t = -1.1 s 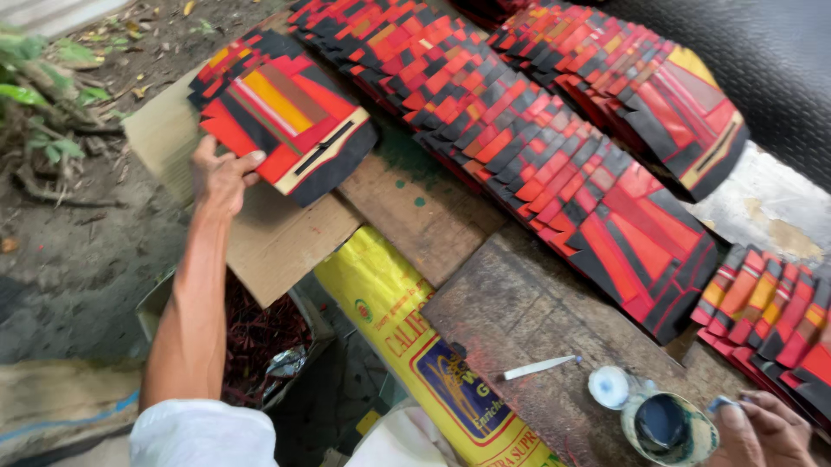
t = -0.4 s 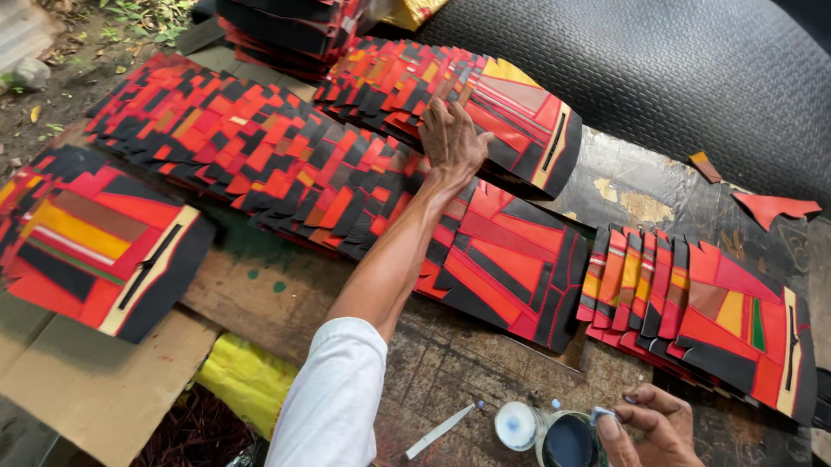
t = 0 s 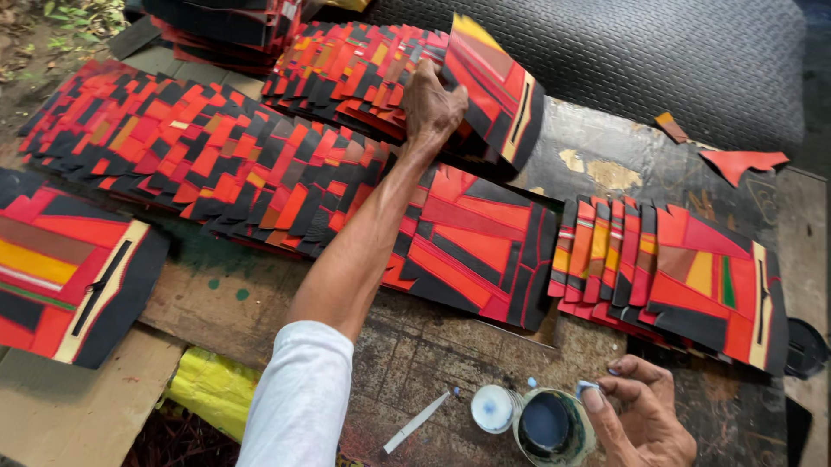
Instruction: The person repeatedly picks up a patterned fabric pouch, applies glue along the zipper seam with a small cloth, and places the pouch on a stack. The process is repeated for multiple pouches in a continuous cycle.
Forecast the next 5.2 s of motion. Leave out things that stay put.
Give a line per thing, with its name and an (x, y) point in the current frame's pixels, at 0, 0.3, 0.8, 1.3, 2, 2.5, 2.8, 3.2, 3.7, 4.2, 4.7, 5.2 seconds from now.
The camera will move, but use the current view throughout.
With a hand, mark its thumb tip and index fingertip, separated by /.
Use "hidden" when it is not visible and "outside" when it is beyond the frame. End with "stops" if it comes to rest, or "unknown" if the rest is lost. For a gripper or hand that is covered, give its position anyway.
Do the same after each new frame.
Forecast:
patchwork zipper pouch with yellow corner: (492, 93) (504, 124) (284, 363) (297, 395) (415, 296) (445, 306) (446, 304) (445, 299) (452, 338) (445, 367) (436, 370) (443, 353)
small blue glue cloth: (587, 387) (563, 403) hidden hidden (520, 438) (509, 434) (488, 457) outside (549, 421) (579, 415) (575, 405) (535, 439)
left hand: (461, 87)/(440, 73) (448, 74)/(429, 78) (214, 366)/(212, 338) (252, 439)/(263, 382) (380, 367)/(387, 366) (403, 370)/(413, 371) (406, 369)/(415, 371) (407, 366)/(416, 368) (403, 392)/(412, 394) (394, 414)/(406, 411) (384, 417)/(399, 401) (393, 401)/(405, 396)
right hand: (589, 387)/(595, 386) (564, 413)/(576, 403) (514, 447)/(498, 438) (505, 438)/(490, 423) (528, 455)/(529, 442) (516, 450)/(516, 438) outside/(494, 464) outside (549, 438)/(550, 428) (590, 427)/(587, 416) (591, 420)/(587, 404) (541, 451)/(537, 441)

